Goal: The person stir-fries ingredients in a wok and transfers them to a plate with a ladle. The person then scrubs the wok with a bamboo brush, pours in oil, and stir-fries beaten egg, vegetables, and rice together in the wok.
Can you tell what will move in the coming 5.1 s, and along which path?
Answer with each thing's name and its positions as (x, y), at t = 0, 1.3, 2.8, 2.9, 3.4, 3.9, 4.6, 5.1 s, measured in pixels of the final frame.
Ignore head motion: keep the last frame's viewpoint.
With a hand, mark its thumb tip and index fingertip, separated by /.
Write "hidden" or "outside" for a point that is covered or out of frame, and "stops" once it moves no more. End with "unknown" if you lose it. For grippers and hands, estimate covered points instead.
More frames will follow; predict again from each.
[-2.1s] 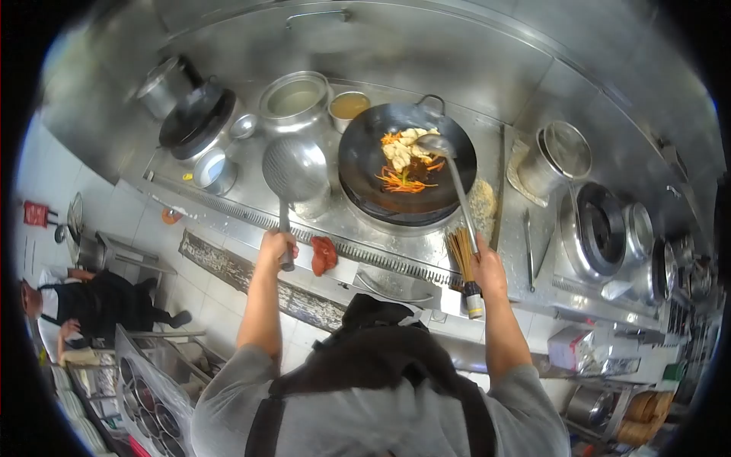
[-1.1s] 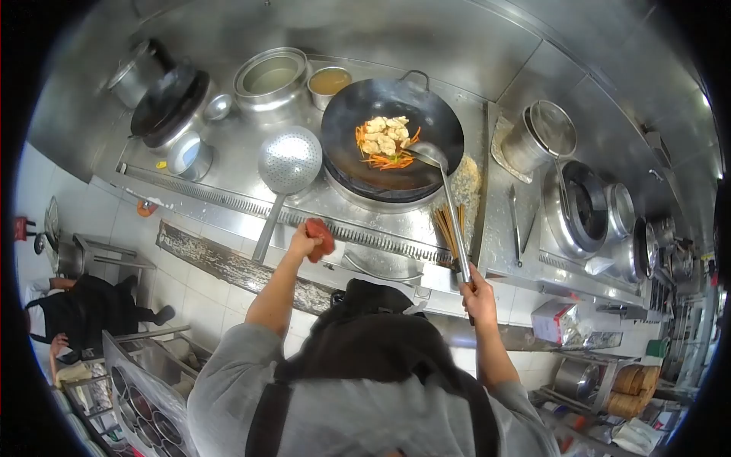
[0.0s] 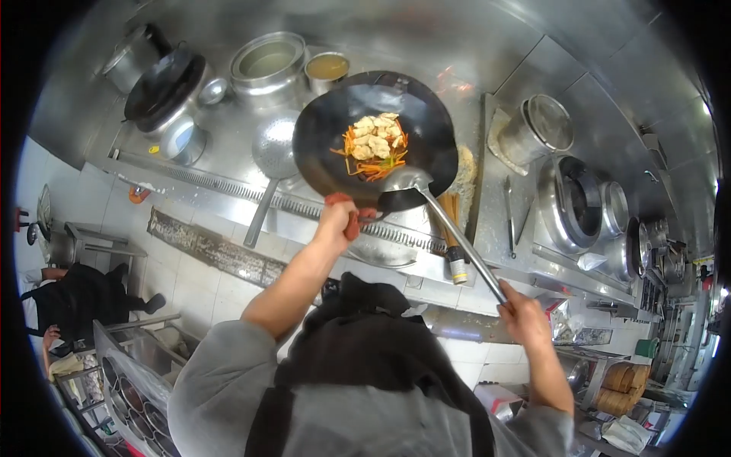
black wok: (376, 149) (393, 135) (395, 129) (395, 126) (393, 121) stops
steel ladle with wooden grip: (453, 231) (462, 211) (460, 217) (458, 218) (443, 183) (417, 138) (464, 195) (451, 141)
red cloth: (348, 214) (358, 197) (365, 178) (365, 176) (365, 174) (343, 229) (406, 285) (393, 281)
stir-fried meat and carrot strips: (375, 145) (392, 130) (391, 134) (392, 132) (389, 122) (388, 118) (387, 123) (384, 116)
left hand: (358, 201)/(358, 189) (363, 192)/(366, 182) (368, 170)/(365, 158) (368, 168)/(364, 157) (371, 171)/(368, 157) (347, 221)/(349, 222) (406, 287)/(404, 283) (393, 295)/(393, 287)
right hand: (504, 299)/(506, 273) (451, 301)/(461, 280) (463, 295)/(473, 275) (465, 293)/(473, 271) (470, 236)/(470, 217) (451, 177)/(446, 158) (498, 261)/(499, 243) (474, 204)/(478, 184)

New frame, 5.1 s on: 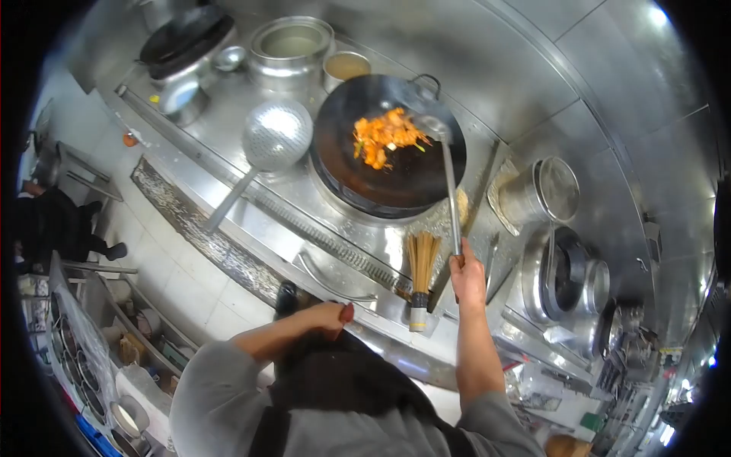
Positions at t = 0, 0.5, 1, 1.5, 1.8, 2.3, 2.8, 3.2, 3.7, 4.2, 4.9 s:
black wok: (388, 143) (392, 143) (369, 166) (357, 170) (380, 155) (386, 166) (401, 301) (346, 422) outside outside outside
steel ladle with wooden grip: (450, 183) (412, 191) (424, 267) (400, 264) (395, 230) (462, 303) (341, 390) outside outside outside outside
red cloth: (346, 313) (342, 200) (323, 231) (292, 225) (316, 209) (303, 221) (304, 307) (279, 399) outside outside outside
stir-fried meat and carrot strips: (386, 136) (383, 154) (370, 164) (372, 138) (381, 138) (392, 151) (394, 312) (349, 450) outside outside outside
left hand: (342, 327)/(345, 318) (346, 170)/(352, 181) (335, 217)/(334, 206) (298, 226)/(302, 217) (316, 211)/(321, 202) (314, 218)/(317, 209) (305, 315)/(323, 299) (276, 404)/(290, 400) outside outside outside
right hand: (454, 258)/(465, 238) (444, 257)/(443, 232) (456, 364)/(463, 334) (413, 353)/(428, 323) (400, 314)/(410, 294) (390, 383)/(423, 373) (305, 434)/(317, 413) outside outside outside outside

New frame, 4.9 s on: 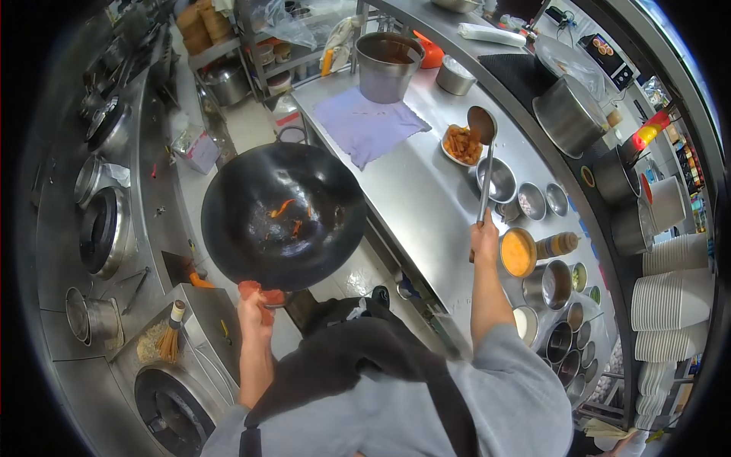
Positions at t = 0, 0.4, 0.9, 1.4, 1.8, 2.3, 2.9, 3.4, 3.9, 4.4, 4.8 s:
black wok: (284, 216) (277, 222) (266, 230) (247, 256) (239, 263) (242, 261) (269, 277) (272, 278) (272, 278) (275, 280) (257, 285)
steel ladle with wooden grip: (487, 178) (484, 188) (465, 196) (310, 247) (302, 251) (293, 288) (295, 297) (448, 208) (495, 184) (505, 175) (505, 179)
red cloth: (262, 298) (255, 299) (254, 303) (254, 318) (252, 321) (259, 311) (268, 315) (268, 318) (267, 317) (276, 320) (260, 339)
left hand: (261, 292)/(260, 282) (255, 294)/(252, 282) (252, 298)/(249, 286) (252, 314)/(246, 308) (249, 319)/(242, 312) (259, 308)/(251, 300) (249, 301)/(261, 303) (264, 308)/(258, 301) (265, 313)/(260, 305) (272, 315)/(262, 309) (256, 332)/(250, 327)
right hand: (476, 225)/(489, 208) (476, 240)/(488, 220) (458, 250)/(470, 230) (352, 283)/(342, 260) (355, 284)/(338, 262) (332, 310)/(324, 294) (346, 318)/(339, 303) (471, 282)/(475, 250) (503, 245)/(510, 222) (510, 241)/(517, 220) (515, 243)/(520, 223)

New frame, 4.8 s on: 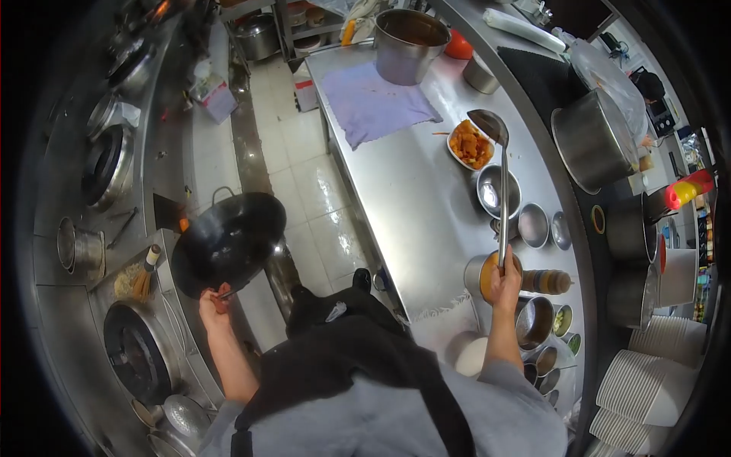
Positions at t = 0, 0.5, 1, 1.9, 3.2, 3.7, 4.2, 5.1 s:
black wok: (228, 244) (164, 251) (111, 335) (132, 361) stops
steel ladle with wooden grip: (505, 194) (489, 206) (476, 204) (466, 197) (115, 404) (141, 445) (135, 436) (115, 332)
red cloth: (217, 298) (163, 334) (144, 388) (158, 388) (182, 403) (233, 440) (197, 413) (199, 399)
left hand: (214, 291)/(210, 284) (161, 330)/(156, 321) (138, 384)/(133, 379) (153, 387)/(149, 378) (175, 401)/(178, 401) (228, 440)/(232, 441) (196, 411)/(201, 418) (134, 364)/(127, 375)
right hand: (498, 268)/(510, 247) (468, 274)/(483, 250) (447, 264)/(467, 245) (443, 248)/(460, 231) (110, 378)/(108, 383) (132, 423)/(130, 423) (128, 424)/(131, 423) (123, 302)/(117, 303)

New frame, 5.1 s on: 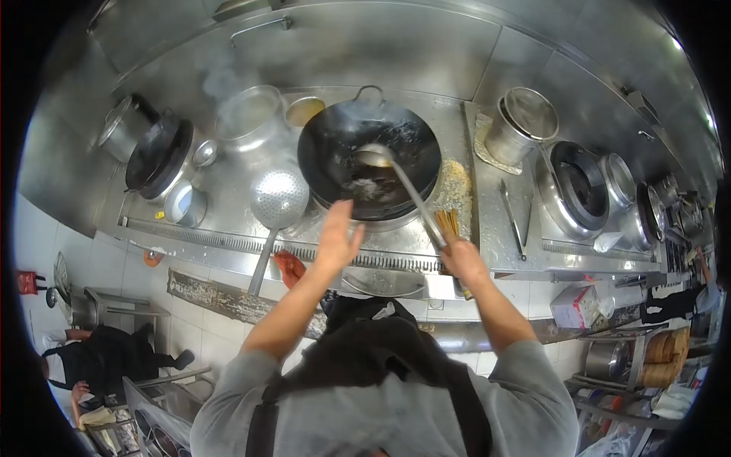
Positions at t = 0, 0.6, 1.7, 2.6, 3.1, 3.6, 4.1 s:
steel ladle with wooden grip: (413, 197) (384, 196) (227, 129) (253, 138) (232, 118) (237, 123) (301, 139)
left hand: (360, 225)/(349, 202) (371, 236)/(374, 234) (218, 159)/(214, 157) (217, 163)/(232, 160) (229, 147)/(224, 147) (221, 138)/(225, 137) (278, 176)/(281, 165)
right hand: (444, 248)/(447, 229) (399, 258)/(391, 262) (427, 319)/(434, 318) (446, 327)/(450, 329) (465, 332)/(466, 332) (479, 289)/(487, 285) (458, 282)/(469, 266)

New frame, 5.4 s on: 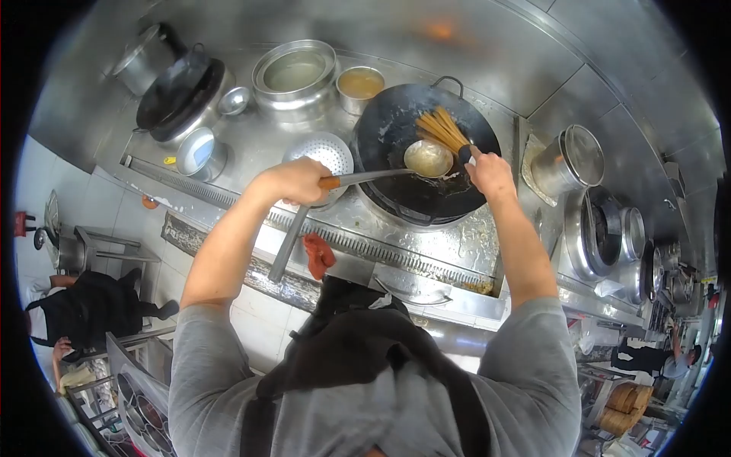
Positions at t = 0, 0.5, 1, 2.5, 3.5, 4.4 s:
steel ladle with wooden grip: (377, 175) (388, 168) (390, 172) (361, 179) (405, 206) (492, 210)
bamboo wok brush: (449, 137) (445, 181) (452, 152) (481, 157) (471, 172) (518, 295)
left hand: (319, 190)/(322, 189) (345, 186)/(342, 179) (337, 189)/(346, 182) (315, 230)/(314, 235) (339, 253)/(358, 252) (465, 241)/(459, 233)
right hand: (471, 167)/(474, 149) (480, 192)/(482, 171) (475, 182)/(475, 161) (504, 188)/(512, 174) (495, 194)/(494, 183) (522, 332)/(524, 326)

